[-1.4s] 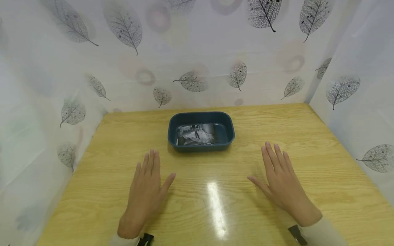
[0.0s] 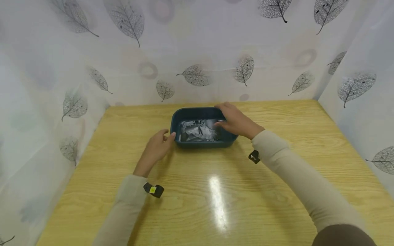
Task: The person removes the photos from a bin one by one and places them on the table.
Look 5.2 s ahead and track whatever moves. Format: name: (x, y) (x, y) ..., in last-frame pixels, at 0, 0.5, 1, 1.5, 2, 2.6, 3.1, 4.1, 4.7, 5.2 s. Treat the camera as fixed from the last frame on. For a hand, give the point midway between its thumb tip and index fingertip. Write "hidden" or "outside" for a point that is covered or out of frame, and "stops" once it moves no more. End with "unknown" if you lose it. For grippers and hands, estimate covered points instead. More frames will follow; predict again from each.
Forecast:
black-and-white photo of a standing figure: (199, 131) (199, 131) (200, 130) (200, 131) (200, 130) (203, 129) (202, 126) (229, 110) (254, 111) (264, 119)
right hand: (214, 116) (208, 122) (209, 127) (210, 127) (210, 127) (212, 123) (215, 116) (241, 97) (266, 99) (275, 108)

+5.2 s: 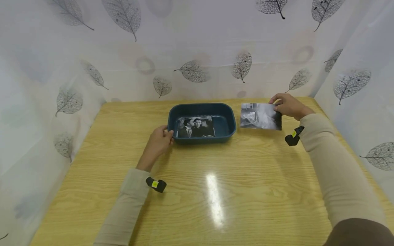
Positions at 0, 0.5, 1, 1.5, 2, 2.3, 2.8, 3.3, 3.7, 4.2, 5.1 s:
black-and-white photo of a standing figure: (261, 116) (254, 122) (252, 126) (252, 127) (251, 127) (250, 126) (249, 127) (246, 126) stops
right hand: (272, 106) (265, 113) (263, 116) (262, 119) (263, 119) (262, 119) (262, 119) (259, 106) (243, 95) (225, 101) (208, 117)

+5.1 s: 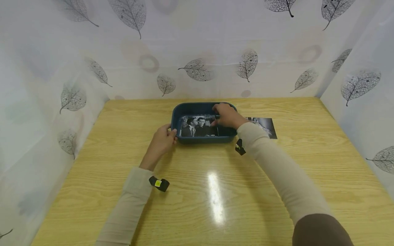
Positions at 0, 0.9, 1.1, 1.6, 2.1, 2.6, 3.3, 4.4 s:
black-and-white photo of two men in suits: (200, 126) (200, 127) (200, 127) (201, 126) (202, 125) (202, 124) (206, 116) (248, 103)
right hand: (212, 117) (211, 124) (211, 124) (213, 121) (215, 120) (215, 116) (221, 105) (263, 91)

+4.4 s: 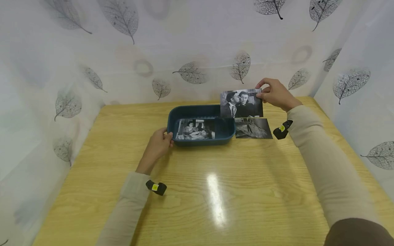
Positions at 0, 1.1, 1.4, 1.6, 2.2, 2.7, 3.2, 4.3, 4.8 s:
black-and-white photo of two men in suits: (241, 104) (284, 112) (293, 120) (296, 124) (294, 130) (292, 131) (290, 132) stops
right hand: (256, 91) (297, 102) (305, 109) (308, 113) (309, 120) (306, 123) (305, 124) (277, 96) (234, 96)

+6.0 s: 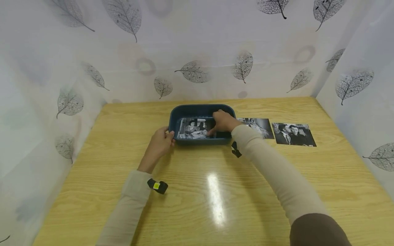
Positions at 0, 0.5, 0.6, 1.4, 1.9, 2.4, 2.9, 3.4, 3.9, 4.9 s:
black-and-white photo of a woman and a reclining person: (198, 129) (198, 129) (198, 129) (198, 126) (201, 120) (220, 109) (249, 122) (263, 139) (261, 151) (256, 154)
right hand: (210, 126) (211, 127) (211, 127) (213, 117) (217, 109) (239, 97) (267, 109) (279, 127) (276, 139) (270, 144)

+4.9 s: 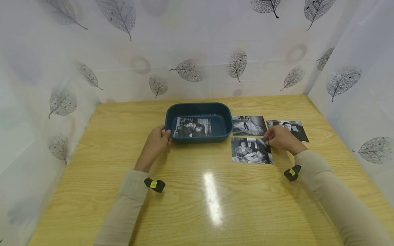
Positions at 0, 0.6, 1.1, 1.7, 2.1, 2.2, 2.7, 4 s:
right hand: (265, 141) (265, 142) (265, 142) (260, 128) (238, 109) (230, 108) (208, 117) (206, 122)

